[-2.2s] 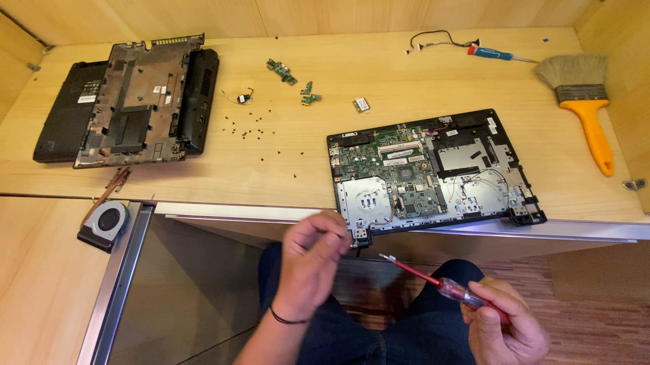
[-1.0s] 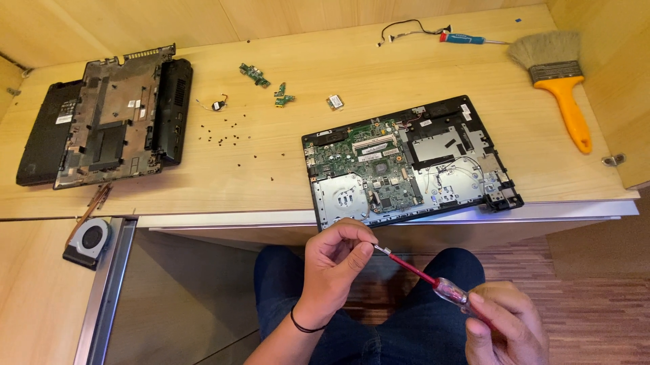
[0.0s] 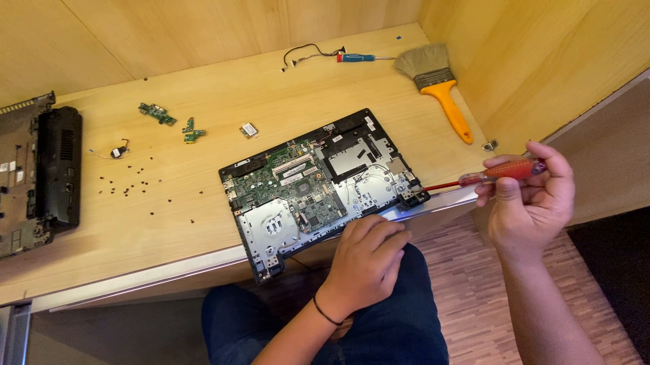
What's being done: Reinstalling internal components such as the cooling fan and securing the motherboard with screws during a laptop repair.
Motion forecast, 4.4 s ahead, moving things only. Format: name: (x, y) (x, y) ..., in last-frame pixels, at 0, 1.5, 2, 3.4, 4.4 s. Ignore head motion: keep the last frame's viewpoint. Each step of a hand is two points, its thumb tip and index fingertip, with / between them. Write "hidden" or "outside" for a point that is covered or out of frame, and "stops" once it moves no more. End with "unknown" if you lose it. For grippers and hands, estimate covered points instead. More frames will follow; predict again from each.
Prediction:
red-handled screwdriver: (475, 178) (455, 172) (438, 164) (418, 157) (436, 149)
left hand: (398, 248)/(408, 238) (402, 240)/(412, 232) (402, 239)/(412, 232) (418, 168)/(425, 145) (431, 175)/(426, 133)
right hand: (507, 173)/(531, 151) (469, 165)/(487, 142) (437, 158)/(444, 136) (461, 152)/(399, 143) (422, 163)/(435, 144)

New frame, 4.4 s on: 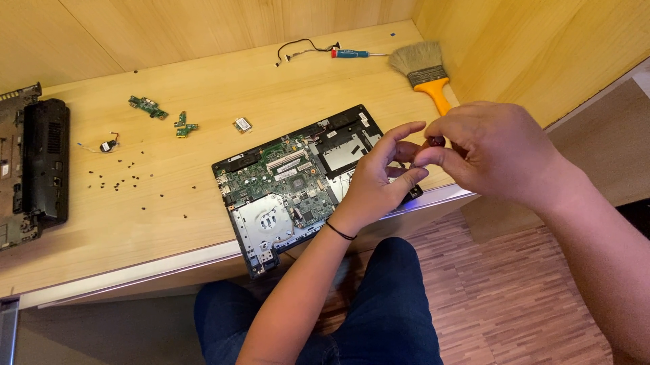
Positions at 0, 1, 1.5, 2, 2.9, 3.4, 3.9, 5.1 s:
red-handled screwdriver: (432, 145) (417, 161) (420, 164) (486, 209) (346, 292) (337, 294) (335, 301) (287, 229)
open laptop chassis with motherboard: (311, 185) (311, 185) (311, 185) (311, 185) (311, 185) (311, 185) (311, 185) (297, 189)
tiny black screw: hidden hidden hidden hidden (263, 302) (257, 299) (255, 299) (242, 266)
left hand: (426, 171)/(421, 129) (422, 170)/(424, 134) (392, 197)/(395, 155) (142, 217)/(137, 205) (241, 309)/(249, 303) (250, 300)/(257, 295) (250, 298)/(255, 294) (243, 272)/(243, 257)
right hand: (417, 158)/(431, 140) (451, 152)/(406, 153) (448, 158)/(426, 160) (499, 217)/(489, 207) (361, 302)/(356, 282) (351, 303)/(348, 283) (348, 316)/(351, 292) (294, 232)/(297, 200)

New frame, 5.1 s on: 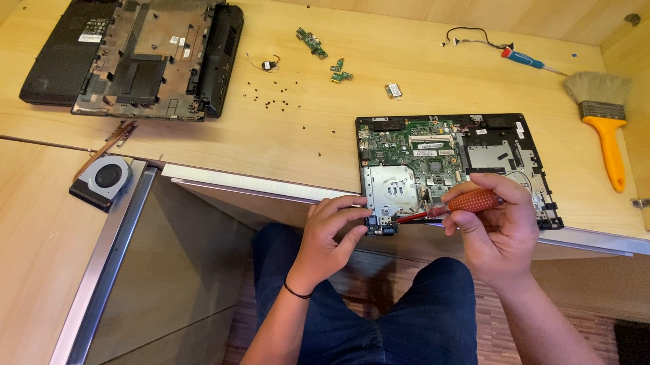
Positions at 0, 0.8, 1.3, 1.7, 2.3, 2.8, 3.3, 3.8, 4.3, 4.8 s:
red-handled screwdriver: (451, 207) (410, 195) (411, 184) (412, 184) (411, 175) (413, 177) (415, 175) (413, 183) (405, 192) (405, 195)
open laptop chassis with motherboard: (454, 172) (455, 170) (463, 161) stops
left hand: (365, 228)/(371, 215) (377, 232)/(371, 211) (400, 210)/(398, 179) (415, 192)/(416, 174) (417, 191)/(409, 147) (413, 184)/(408, 135) (414, 183)/(407, 138) (410, 184)/(407, 141) (355, 154)/(362, 131) (301, 132)/(307, 126)
right hand: (457, 212)/(477, 183) (420, 199)/(406, 165) (401, 159)/(452, 160) (440, 183)/(400, 174) (439, 165)/(403, 170) (455, 167)/(409, 175) (443, 171)/(406, 166) (428, 176)/(396, 173) (408, 183)/(402, 167) (416, 183)/(436, 182)

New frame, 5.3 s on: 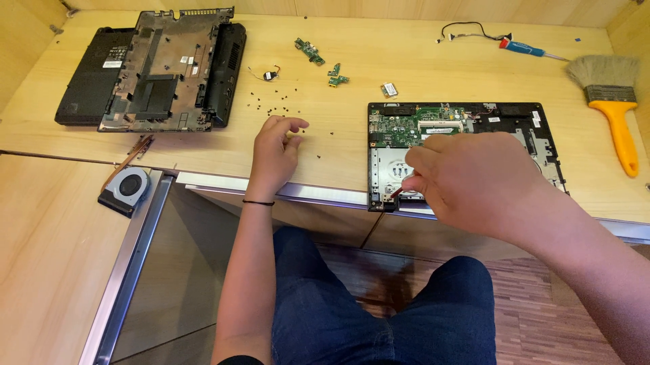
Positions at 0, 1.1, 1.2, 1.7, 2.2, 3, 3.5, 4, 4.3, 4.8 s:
red-handled screwdriver: (402, 188) (461, 255) (461, 254) (463, 262) (474, 227) (438, 170) (411, 163) (398, 159) (412, 152) (399, 153)
tiny black screw: hidden (387, 219) (387, 219) (388, 217) (393, 216) (383, 195) hidden hidden hidden hidden
left hand: (297, 139)/(307, 128) (380, 217)/(385, 216) (381, 218)/(386, 216) (384, 215)/(387, 214) (371, 203)/(373, 194) (370, 199)/(376, 191) (372, 193)/(380, 185) (399, 174)/(404, 167) (407, 176)/(406, 167) (402, 171)/(404, 165)
right hand: (408, 178)/(430, 175) (491, 276)/(487, 252) (492, 276)/(488, 251) (478, 284)/(482, 273) (504, 240)/(545, 217) (444, 168)/(459, 134) (398, 167)/(408, 140) (444, 157)/(387, 153) (389, 163)/(436, 151) (406, 157)/(406, 128)

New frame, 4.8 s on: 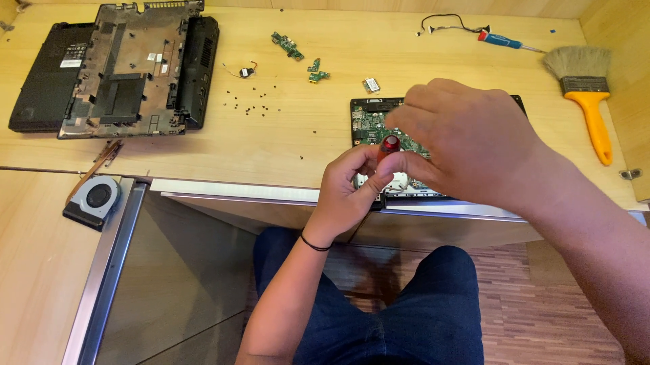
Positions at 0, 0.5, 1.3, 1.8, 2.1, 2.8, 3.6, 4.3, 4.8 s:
red-handled screwdriver: (387, 152) (389, 157) (383, 168) (385, 168) (459, 150) (583, 122) (565, 126) (575, 125) (577, 126)
left hand: (390, 170)/(392, 163) (386, 171)/(396, 160) (397, 176)/(391, 145) (397, 178)/(392, 153) (394, 178)/(390, 156) (421, 179)/(422, 162) (408, 176)/(416, 165) (406, 172)/(409, 172) (405, 175)/(408, 168)
right hand: (394, 157)/(393, 126) (409, 156)/(372, 133) (411, 144)/(416, 150) (418, 163)/(386, 165) (413, 172)/(388, 165) (601, 139)/(613, 138) (582, 147)/(578, 138) (579, 142)/(571, 137) (422, 189)/(420, 172)

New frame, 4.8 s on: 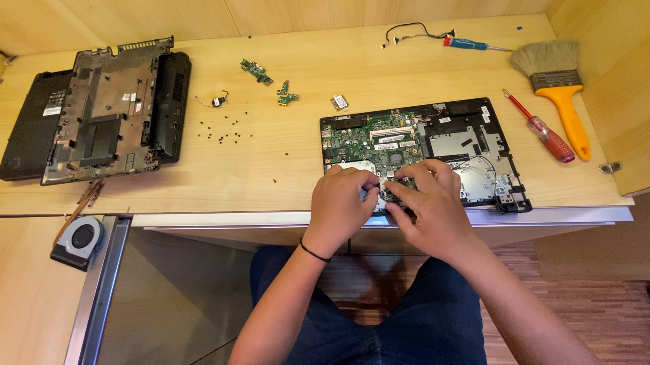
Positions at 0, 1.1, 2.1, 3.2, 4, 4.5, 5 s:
red-handled screwdriver: (538, 127) (538, 127) (538, 127) (538, 127) (540, 128) (554, 123) (588, 200)
left hand: (373, 192)/(375, 184) (374, 190)/(374, 182) (375, 189)/(376, 186) (374, 190)/(375, 191) (216, 143)/(222, 134) (233, 143)/(238, 139) (244, 151)/(244, 150)
right hand: (391, 204)/(388, 187) (390, 200)/(385, 188) (391, 199)/(385, 188) (392, 201)/(384, 194) (562, 158)/(578, 138) (577, 149)/(573, 136) (614, 230)/(607, 205)

